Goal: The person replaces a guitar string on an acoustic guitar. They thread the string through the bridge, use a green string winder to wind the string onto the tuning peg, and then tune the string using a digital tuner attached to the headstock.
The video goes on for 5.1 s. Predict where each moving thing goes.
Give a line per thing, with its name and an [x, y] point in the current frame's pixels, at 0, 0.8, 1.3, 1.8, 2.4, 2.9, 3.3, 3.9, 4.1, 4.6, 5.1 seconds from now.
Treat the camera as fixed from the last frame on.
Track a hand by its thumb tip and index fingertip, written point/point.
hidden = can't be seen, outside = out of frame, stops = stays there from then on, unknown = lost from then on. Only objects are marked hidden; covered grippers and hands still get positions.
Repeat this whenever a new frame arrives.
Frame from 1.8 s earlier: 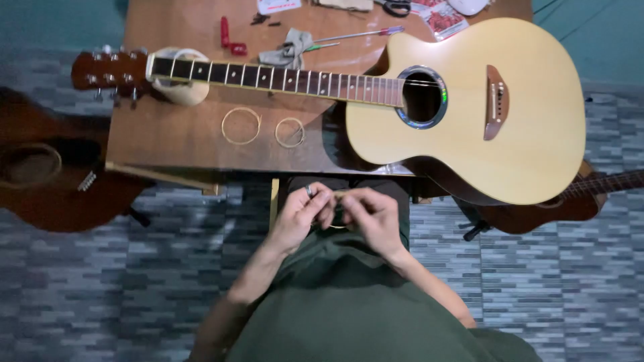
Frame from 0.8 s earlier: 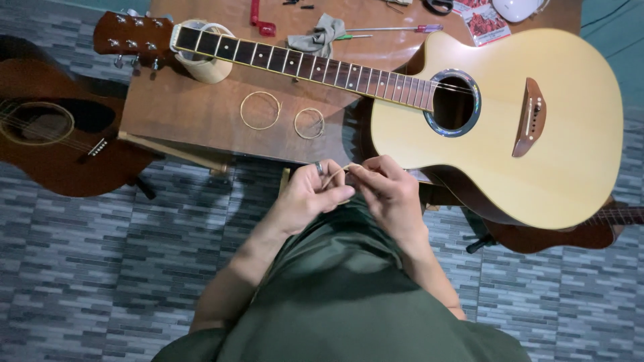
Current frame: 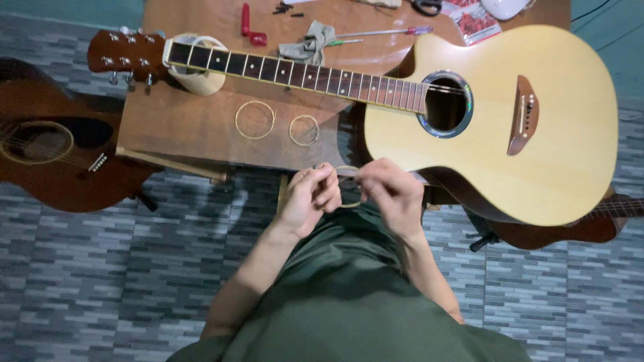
brass guitar string: [346, 185] [349, 214] [344, 213] [341, 198] [365, 179] [362, 164] [353, 166] [353, 162] [361, 182] [348, 207] [359, 206]
left hand: [331, 168]/[331, 185] [351, 185]/[361, 181] [347, 185]/[349, 196] [336, 174]/[327, 189] [361, 166]/[376, 160] [318, 139]/[328, 137] [300, 136]/[303, 135] [331, 142]/[324, 171] [375, 188]/[350, 202] [344, 189]/[353, 154] [354, 170]/[367, 184]
right hand: [362, 178]/[357, 174] [355, 189]/[351, 179] [350, 188]/[350, 181] [350, 200]/[352, 206] [381, 176]/[378, 164] [397, 162]/[408, 141] [441, 150]/[444, 136] [386, 183]/[398, 167] [387, 188]/[396, 162] [458, 227]/[451, 220] [386, 205]/[384, 202]

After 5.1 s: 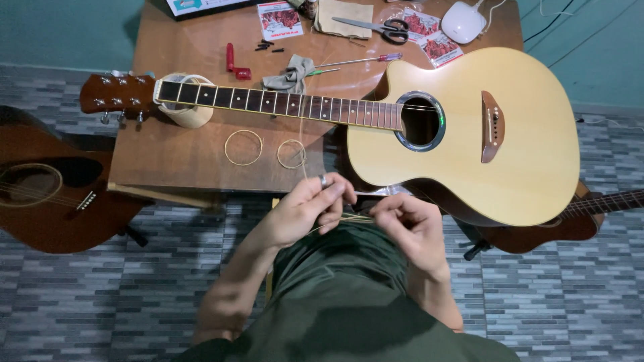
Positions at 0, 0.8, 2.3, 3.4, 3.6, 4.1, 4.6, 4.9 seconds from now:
brass guitar string: [347, 217] [350, 209] [383, 203] [361, 212] [347, 224] [358, 219] [353, 231] [373, 230]
left hand: [340, 183]/[353, 195] [310, 190]/[302, 211] [217, 151]/[218, 181] [366, 215]/[366, 203] [346, 187]/[352, 187] [169, 195]/[179, 203] [320, 232]/[326, 241] [360, 232]/[355, 237]
right hand: [373, 214]/[371, 211] [377, 195]/[366, 194] outside/[620, 282] [369, 205]/[365, 223] [365, 213]/[365, 229] [560, 198]/[532, 198] [398, 236]/[399, 203] [404, 234]/[391, 224]

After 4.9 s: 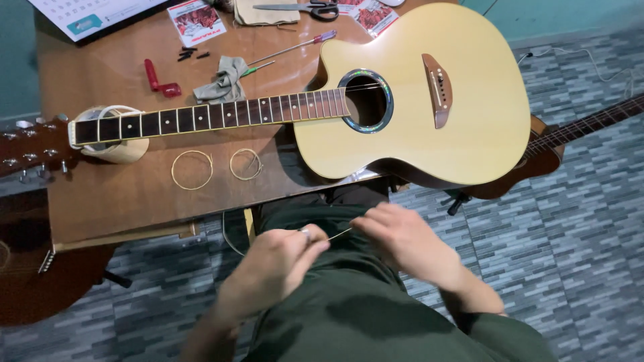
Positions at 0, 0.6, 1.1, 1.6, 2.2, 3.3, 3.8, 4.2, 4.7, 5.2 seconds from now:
brass guitar string: [337, 234] [272, 159] [265, 153] [277, 193] [268, 180] [279, 177] [284, 181] [284, 182] [264, 146] [244, 139]
black bridge pin: [202, 55] [202, 55] [202, 55] [202, 55] [202, 55] [373, 176] [371, 230] [376, 231] [466, 99] [457, 96]
left hand: [322, 243]/[320, 247] [134, 239]/[133, 240] [129, 236]/[127, 237] [170, 233]/[171, 232] [183, 216]/[190, 219] [174, 211]/[179, 213] [182, 216]/[185, 219] [179, 216]/[182, 218] [120, 193]/[119, 193] [86, 181]/[96, 184]
right hand: [370, 229]/[355, 222] [446, 76]/[447, 72] [443, 93]/[441, 89] [452, 104]/[449, 97] [405, 59]/[395, 40] [374, 179]/[375, 166] [380, 228]/[383, 218] [384, 228]/[387, 220] [473, 98]/[474, 95] [459, 96]/[457, 93]

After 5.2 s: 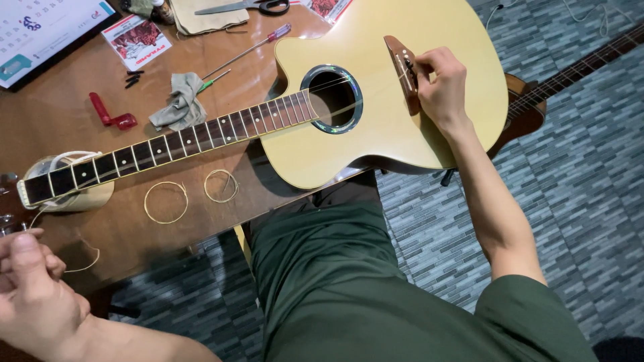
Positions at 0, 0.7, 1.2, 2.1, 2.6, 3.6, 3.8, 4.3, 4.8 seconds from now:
brass guitar string: [196, 154] [194, 145] [200, 133] [208, 126] [198, 117] [246, 140] [255, 136] [273, 140] [270, 139]
black bridge pin: [414, 66] [403, 62] [400, 57] hidden hidden hidden hidden hidden hidden
small green-handled screwdriver: [210, 82] [210, 82] [210, 82] [210, 82] [210, 82] [425, 22] [426, 25] [415, 20] [409, 17]
left hand: [20, 236]/[34, 236] [3, 210]/[14, 216] [34, 191]/[30, 196] [109, 218]/[111, 221] [137, 209]/[140, 209] [298, 131]/[264, 107] [339, 104]/[315, 80] [405, 67]/[398, 59] [403, 65]/[398, 63]
right hand: [417, 66]/[414, 63] [413, 65]/[404, 64] [401, 60]/[403, 57] [402, 60]/[412, 59] [336, 45]/[323, 40] [419, 23]/[420, 1] [417, 30]/[421, 2] [411, 29]/outside [407, 26]/outside

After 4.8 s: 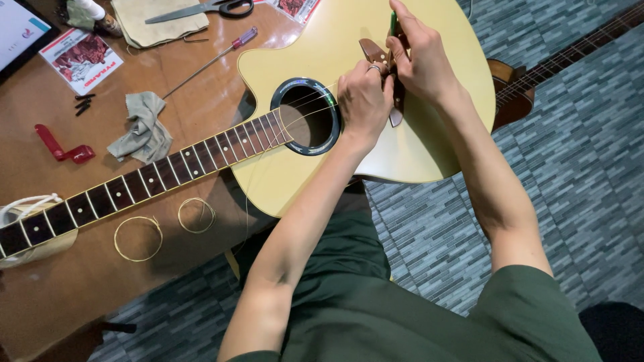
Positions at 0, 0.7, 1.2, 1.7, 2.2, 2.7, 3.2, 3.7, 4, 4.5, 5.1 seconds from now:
brass guitar string: [252, 166] [251, 166] [251, 168] [253, 167] [254, 168] [253, 168] [254, 166] [252, 161] [253, 162] [255, 156] [276, 164]
black bridge pin: hidden hidden hidden hidden hidden hidden hidden [410, 91] [421, 154] [422, 173] [425, 169]
small green-handled screwdriver: [393, 28] [394, 14] [393, 25] [392, 22] [392, 27] [377, 29] [407, 59] [439, 82] [450, 151] [454, 170] [456, 168]
left hand: [390, 78]/[385, 76] [392, 78]/[382, 76] [390, 77]/[384, 77] [392, 77]/[386, 75] [392, 77]/[386, 76] [392, 75]/[386, 75] [390, 75]/[383, 75] [381, 82]/[385, 76] [380, 81]/[382, 75] [375, 77]/[375, 80] [370, 76]/[373, 77]
right hand: [392, 37]/outside [396, 24]/[396, 25] [392, 35]/[388, 11] [388, 31]/[394, 44] [390, 34]/[393, 29] [386, 39]/[372, 32] [390, 65]/[398, 76] [427, 76]/[417, 87] [440, 144]/[421, 148] [443, 166]/[424, 165] [445, 161]/[426, 163]

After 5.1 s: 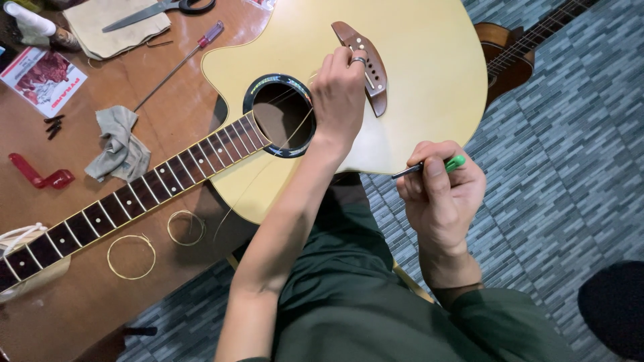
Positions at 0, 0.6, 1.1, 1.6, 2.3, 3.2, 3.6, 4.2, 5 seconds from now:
brass guitar string: [262, 169] [269, 181] [273, 187] [274, 182] [272, 183] [270, 178] [269, 173] [264, 175] [258, 190]
black bridge pin: [413, 169] [417, 183] [385, 57] [372, 54] [366, 56] [364, 56] [368, 55] [367, 49] hidden
small green-handled screwdriver: [446, 165] [450, 185] [412, 47] [397, 45] [386, 48] [394, 40] [394, 36] [394, 26] [391, 37]
left hand: [350, 64]/[353, 64] [348, 68]/[350, 63] [351, 69]/[349, 72] [361, 65]/[359, 68] [366, 63]/[361, 67] [364, 61]/[359, 66] [363, 67]/[356, 74] [363, 60]/[357, 74] [371, 69]/[371, 53]
right hand: [433, 160]/[414, 161] [435, 178]/[418, 173] [394, 43]/[398, 61] [382, 41]/[388, 57] [373, 49]/[383, 60] [365, 52]/[387, 60] [370, 56]/[384, 58] [369, 54]/[391, 52] [374, 56]/[393, 60]

